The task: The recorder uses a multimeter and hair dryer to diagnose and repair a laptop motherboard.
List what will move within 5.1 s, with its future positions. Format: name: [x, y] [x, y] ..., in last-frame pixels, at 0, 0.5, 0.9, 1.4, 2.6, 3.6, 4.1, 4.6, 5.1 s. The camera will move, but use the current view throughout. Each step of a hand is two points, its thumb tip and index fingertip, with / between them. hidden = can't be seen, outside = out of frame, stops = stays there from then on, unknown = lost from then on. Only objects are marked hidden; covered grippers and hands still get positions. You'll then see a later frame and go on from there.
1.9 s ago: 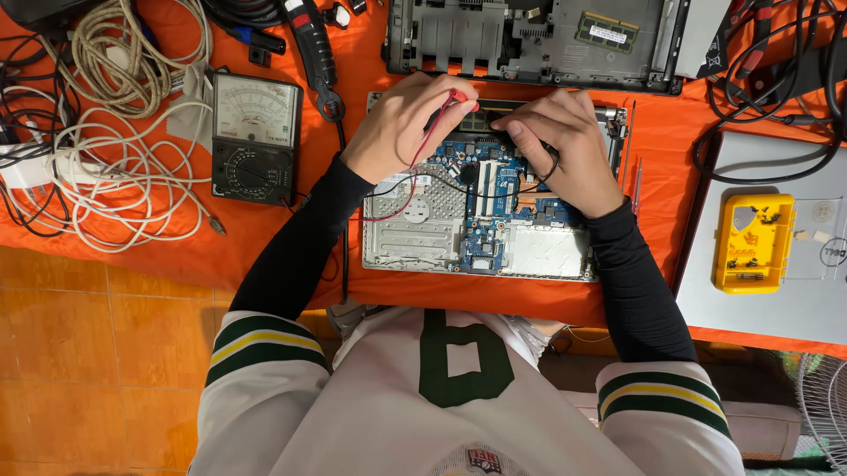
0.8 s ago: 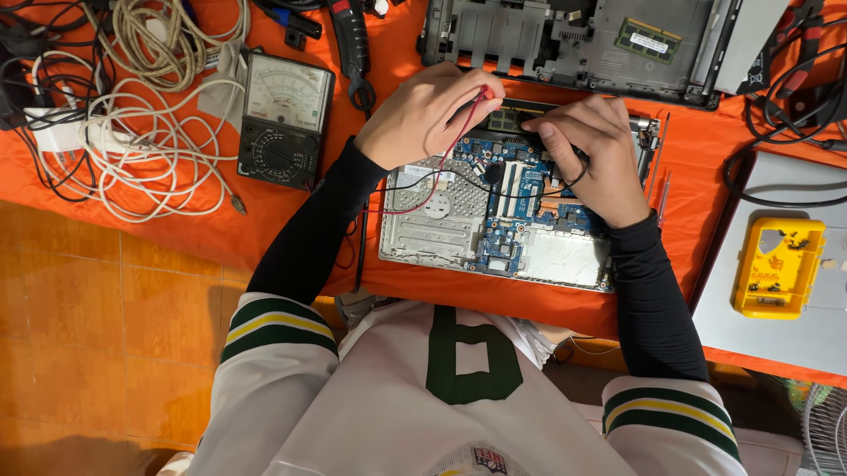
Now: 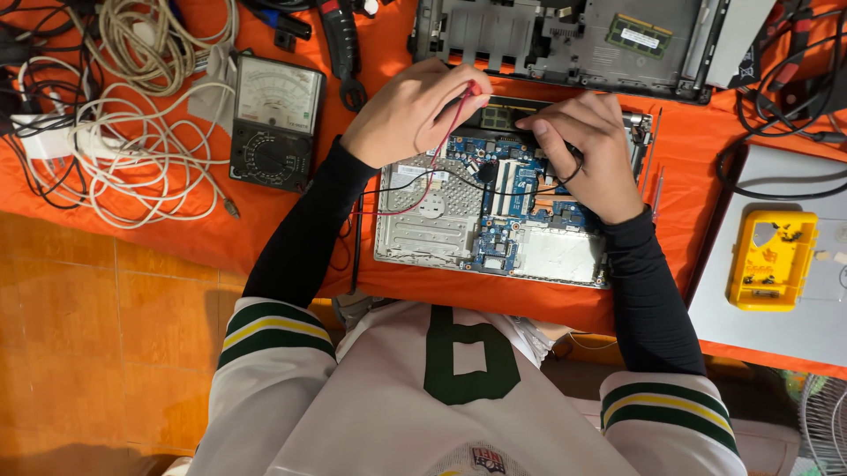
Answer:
red multimeter probe: [470, 91] [469, 90] [466, 92] [469, 92] [560, 113] [32, 87] [114, 87] [167, 88] [167, 88]
black multimeter probe: [561, 141] [569, 142] [581, 143] [590, 142] [573, 98] [82, 50] [93, 47] [147, 70] [147, 70]
green RAM module with white label: [500, 118] [500, 118] [500, 118] [500, 118] [500, 118] [500, 118] [520, 108] [547, 115] [548, 100]
left hand: [483, 101]/[477, 87] [483, 106]/[480, 87] [482, 106]/[479, 88] [485, 108]/[480, 88] [545, 126]/[573, 96] [49, 64]/[27, 54] [120, 102]/outside [346, 96]/[338, 47] [509, 112]/[523, 78]
right hand: [534, 126]/[525, 125] [542, 123]/[533, 125] [559, 114]/[543, 123] [571, 109]/[552, 121] [551, 100]/[557, 80] [504, 106]/[520, 68] [522, 107]/[534, 89] [544, 112]/[559, 109] [554, 112]/[567, 98]

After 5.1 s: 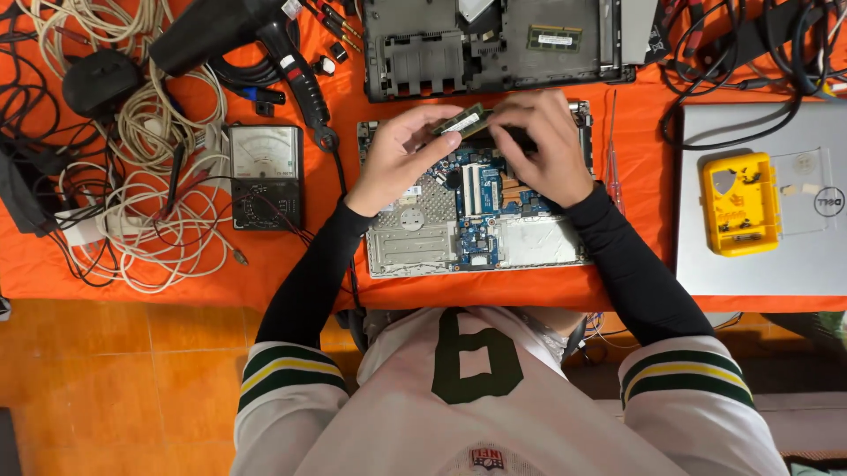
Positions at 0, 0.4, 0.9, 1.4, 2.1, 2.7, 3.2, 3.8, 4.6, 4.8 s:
green RAM module with white label: [463, 123] [453, 107] [454, 110] [466, 108] [460, 113] [462, 117] [470, 113] stops
left hand: [454, 141]/[461, 112] [457, 134]/[455, 100] [455, 139]/[456, 131] [454, 136]/[462, 106] [457, 141]/[453, 123] [461, 144]/[455, 129] [454, 140]/[462, 116] stops
right hand: [493, 133]/[498, 119] [470, 158]/[482, 122] [485, 140]/[490, 127] [483, 148]/[489, 127] [482, 149]/[492, 137] [483, 151]/[489, 139] [498, 139]/[503, 134] [501, 135]/[502, 132] [495, 139]/[503, 135] [495, 140]/[501, 136]

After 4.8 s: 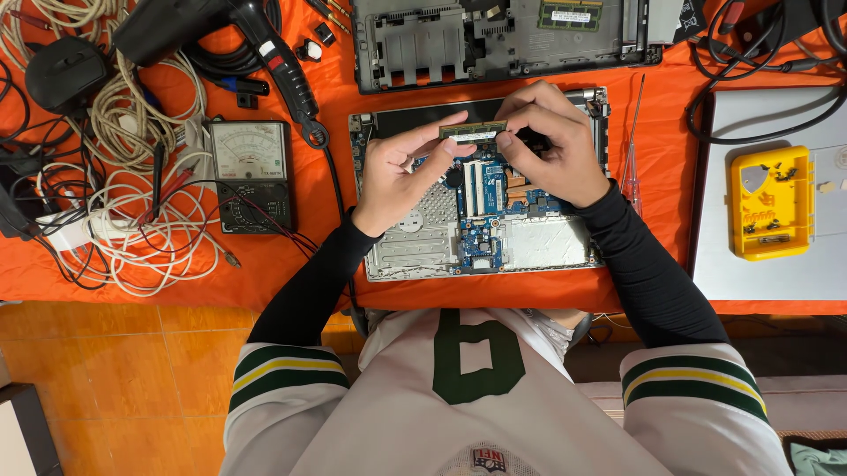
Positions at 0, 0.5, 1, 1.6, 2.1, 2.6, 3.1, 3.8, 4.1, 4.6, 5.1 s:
green RAM module with white label: [472, 132] [472, 130] [469, 131] [460, 137] [456, 138] [461, 137] [475, 140] [483, 142] stops
left hand: [453, 147]/[462, 113] [455, 145]/[462, 116] [452, 145]/[458, 124] [456, 150]/[451, 131] [455, 151]/[449, 129] [458, 153]/[454, 134] [458, 152]/[464, 142] [465, 177]/[482, 142] [456, 158]/[465, 162] [455, 157]/[470, 151] [461, 166]/[478, 149]
right hand: [500, 139]/[507, 134] [495, 141]/[506, 135] [492, 144]/[502, 133] [485, 158]/[486, 138] [484, 162]/[483, 141] [487, 150]/[488, 134] [492, 144]/[501, 136] [507, 128]/[514, 127] [506, 133]/[509, 132] [509, 133]/[509, 134] [513, 125]/[516, 124]

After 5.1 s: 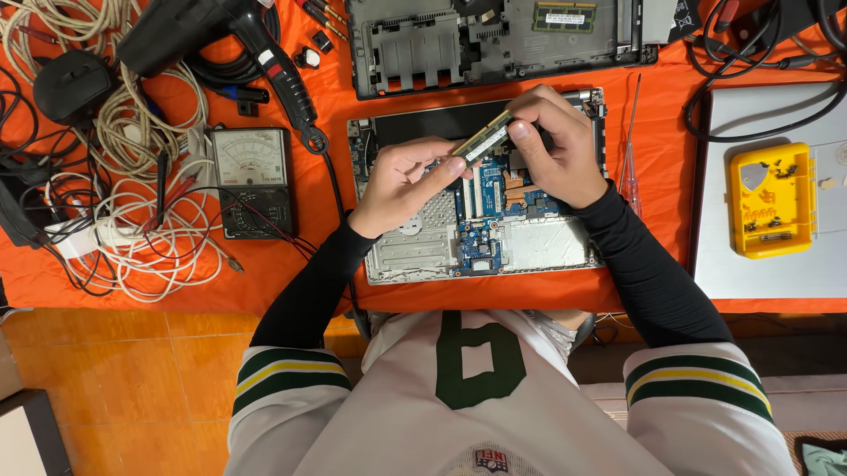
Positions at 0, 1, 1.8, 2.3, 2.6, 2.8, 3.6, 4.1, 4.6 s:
green RAM module with white label: [483, 138] [478, 139] [472, 134] [471, 133] [469, 132] [470, 132] [476, 114] [463, 136] [467, 136]
left hand: [458, 167]/[475, 150] [447, 155]/[466, 159] [445, 145]/[445, 138] [447, 145]/[442, 139] [447, 145]/[441, 137] [447, 144]/[441, 136] [455, 152]/[466, 131] [455, 152]/[460, 135] [456, 155]/[456, 146]
right hand: [509, 126]/[513, 125] [506, 134]/[507, 135] [502, 136]/[507, 134] [497, 137]/[504, 132] [497, 137]/[504, 130] [497, 136]/[504, 129] [487, 142]/[488, 125] [494, 142]/[495, 134] [496, 142]/[499, 136]

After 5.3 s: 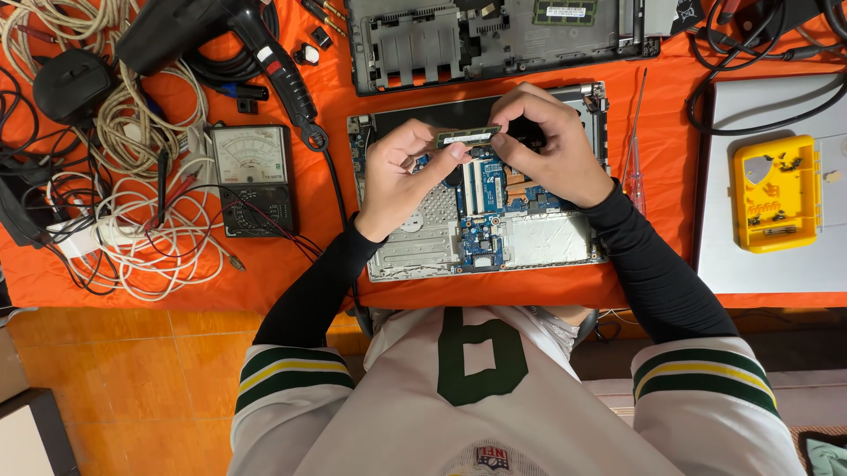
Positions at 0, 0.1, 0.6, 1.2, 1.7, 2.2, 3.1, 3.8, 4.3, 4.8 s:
green RAM module with white label: [467, 136] [468, 136] [471, 140] [470, 136] [467, 134] [461, 141] [477, 127] [520, 100] [569, 56] [229, 60]
left hand: [458, 154]/[456, 142] [459, 154]/[457, 143] [462, 157]/[458, 151] [460, 155]/[455, 147] [455, 150]/[455, 141] [453, 142]/[438, 82] [447, 142]/[424, 75] [419, 128]/[417, 116] [411, 149]/[410, 100] [252, 86]/[274, 66]
right hand: [496, 142]/[500, 133] [497, 142]/[501, 133] [494, 144]/[505, 136] [492, 145]/[502, 138] [495, 142]/[500, 137] [474, 183]/[474, 114] [494, 141]/[512, 92] [529, 126]/[558, 83] [565, 98]/[620, 70] [338, 110]/[342, 52]

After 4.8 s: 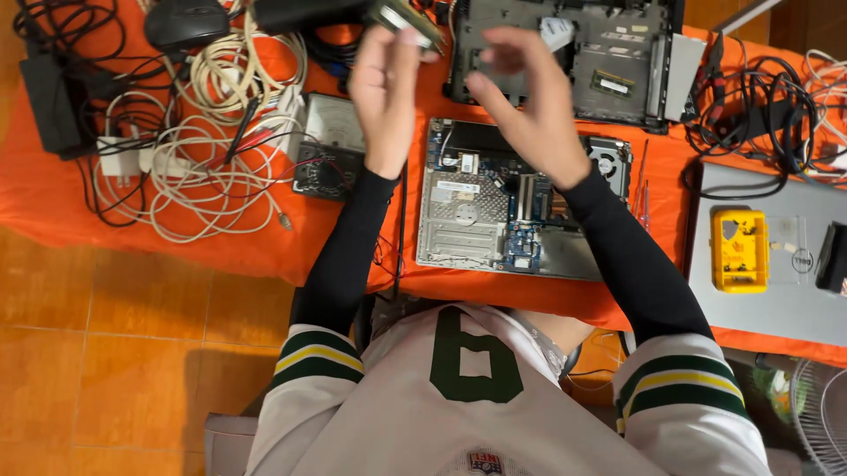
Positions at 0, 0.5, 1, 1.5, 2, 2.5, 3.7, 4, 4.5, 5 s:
green RAM module with white label: [408, 22] [306, 6] [327, 7] [436, 22] [454, 24] [470, 36] [466, 28] [481, 43] [481, 47] [468, 42]
black hair dryer: [331, 11] outside outside [629, 75] [641, 86] [649, 85] [660, 84] [659, 83] [675, 87] [657, 86]
left hand: [420, 45]/[434, 39] [307, 28]/outside [326, 31]/[320, 6] [433, 46]/outside [457, 49]/outside [464, 59]/[446, 4] [480, 63]/outside [493, 73]/[466, 3] [493, 77]/[468, 5] [436, 33]/[488, 51]
right hand: [471, 84]/[492, 42] [356, 40]/[388, 31] [507, 46]/[520, 29] [589, 142]/[608, 134] [592, 141]/[605, 136] [595, 140]/[611, 132] [603, 138]/[620, 126] [604, 135]/[617, 130] [613, 142]/[630, 137] [601, 142]/[615, 139]

